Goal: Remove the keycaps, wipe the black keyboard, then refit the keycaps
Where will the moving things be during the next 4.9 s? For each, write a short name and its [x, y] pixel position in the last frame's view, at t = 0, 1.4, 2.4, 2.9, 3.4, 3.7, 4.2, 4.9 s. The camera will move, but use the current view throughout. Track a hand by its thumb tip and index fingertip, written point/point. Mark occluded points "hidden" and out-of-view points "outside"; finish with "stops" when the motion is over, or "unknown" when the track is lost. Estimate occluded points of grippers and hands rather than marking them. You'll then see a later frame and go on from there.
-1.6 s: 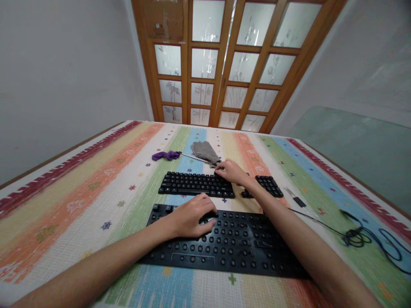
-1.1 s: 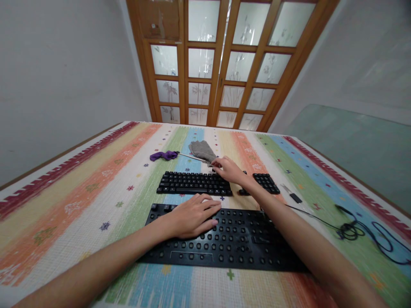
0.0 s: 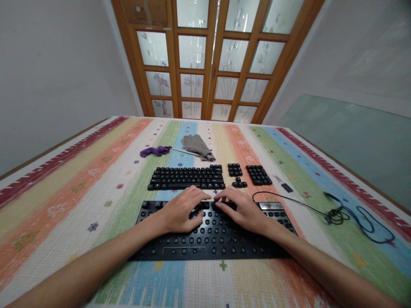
left hand: [203, 212]/[212, 203] [208, 223]/[219, 206] stops

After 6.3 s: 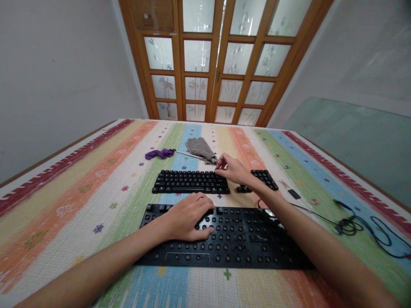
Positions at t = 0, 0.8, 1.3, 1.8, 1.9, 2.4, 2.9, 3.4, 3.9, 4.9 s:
black keycap: [216, 169] [228, 210] stops
black keycap: [221, 170] [221, 170] [221, 170] [221, 170] [221, 170] [221, 170] [221, 170] [221, 170] [221, 170] [225, 184]
left hand: [212, 230]/[215, 213] [209, 216]/[212, 208] [211, 212]/[216, 204] [206, 212]/[211, 203] [205, 212]/[208, 205] [201, 212]/[203, 206] [201, 212]/[206, 214] [200, 212]/[206, 215] [204, 212]/[211, 210] [209, 214]/[216, 207]
right hand: [218, 171]/[218, 166] [230, 212]/[229, 210] [229, 212]/[228, 211] [228, 212]/[229, 211] [228, 212]/[229, 210] [226, 211]/[226, 209] [223, 212]/[223, 213] [223, 212]/[223, 212] [226, 169]/[224, 170] [226, 188]/[225, 186]

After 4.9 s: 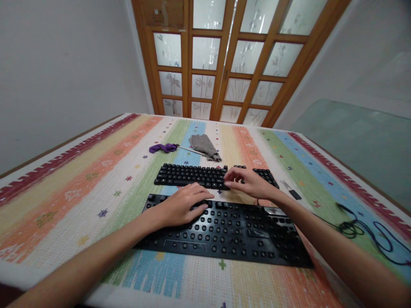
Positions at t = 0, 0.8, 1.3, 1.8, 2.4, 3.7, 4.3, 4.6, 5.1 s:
black keycap: [225, 180] [233, 201] [233, 204] [234, 204] [233, 206] hidden hidden hidden hidden
black keycap: [225, 168] [225, 168] [225, 168] [225, 168] [225, 168] [225, 168] [238, 191] [237, 204] [241, 204]
left hand: [208, 207]/[215, 201] [226, 212]/[233, 205] [230, 209]/[230, 206] [230, 209]/[233, 207] [232, 210]/[230, 211] [234, 217]/[228, 212] [230, 210]/[234, 203] [228, 208]/[232, 205] [231, 216]/[243, 206]
right hand: [226, 184]/[226, 182] [233, 202]/[232, 201] [234, 207]/[231, 204] [238, 205]/[234, 203] [238, 207]/[234, 208] [230, 167]/[224, 169] [240, 194]/[237, 190] [241, 208]/[237, 204] [242, 208]/[238, 203]

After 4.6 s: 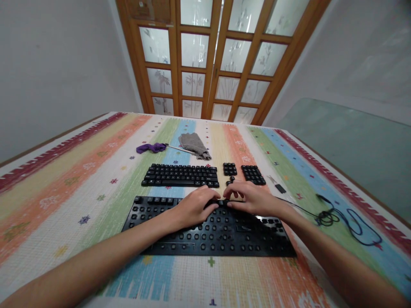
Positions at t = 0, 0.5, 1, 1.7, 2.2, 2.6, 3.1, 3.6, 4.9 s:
black keycap: hidden hidden [155, 164] [155, 164] [155, 164] [155, 164] [155, 164] [150, 163] [131, 200]
left hand: [217, 206]/[220, 202] [220, 213]/[231, 202] [220, 213]/[231, 203] [220, 213]/[230, 205] [216, 210]/[226, 198] [172, 169]/[173, 162] [147, 161]/[146, 157] [151, 164]/[152, 162] [131, 202]/[134, 203]

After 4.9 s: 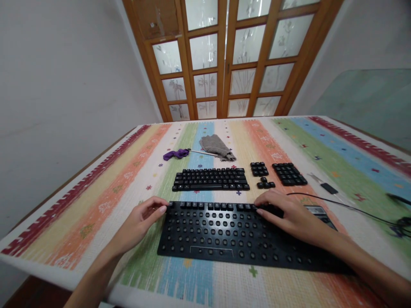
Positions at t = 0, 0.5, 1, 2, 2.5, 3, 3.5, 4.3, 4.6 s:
black keycap: [168, 206] [169, 209] [170, 209] [174, 211] [174, 212] [174, 211] [174, 214] [171, 211] [171, 211]
left hand: [167, 208]/[169, 208] [170, 209]/[169, 211] [170, 210]/[170, 210] [172, 214]/[174, 212] [172, 221]/[175, 210] [171, 219]/[176, 210] [171, 219]/[176, 209] [169, 209]/[175, 206] [169, 209]/[174, 207]
right hand: [260, 210]/[256, 210] [260, 210]/[256, 209] [260, 211]/[256, 209] [260, 211]/[257, 210] [260, 211]/[257, 209] [260, 211]/[257, 210] [260, 211]/[256, 210] [247, 205]/[245, 207] [206, 185]/[203, 186]

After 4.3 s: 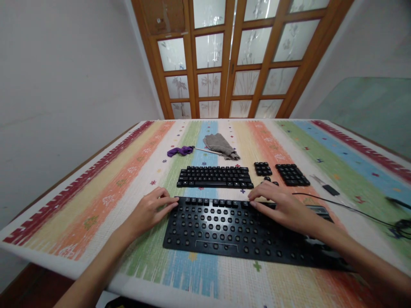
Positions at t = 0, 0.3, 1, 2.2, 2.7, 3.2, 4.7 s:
black keycap: [189, 168] [189, 168] [187, 166] [178, 166] [177, 206] stops
left hand: [174, 203]/[180, 201] [174, 203]/[178, 202] [173, 203]/[177, 201] [175, 203]/[175, 206] [175, 210]/[176, 203] [177, 210]/[179, 206] [181, 217]/[181, 212]
right hand: [253, 202]/[250, 204] [211, 182]/[208, 183] [190, 166]/[187, 167] [178, 168]/[178, 168] [176, 209]/[180, 207] [180, 210]/[181, 212] [184, 201]/[182, 199]

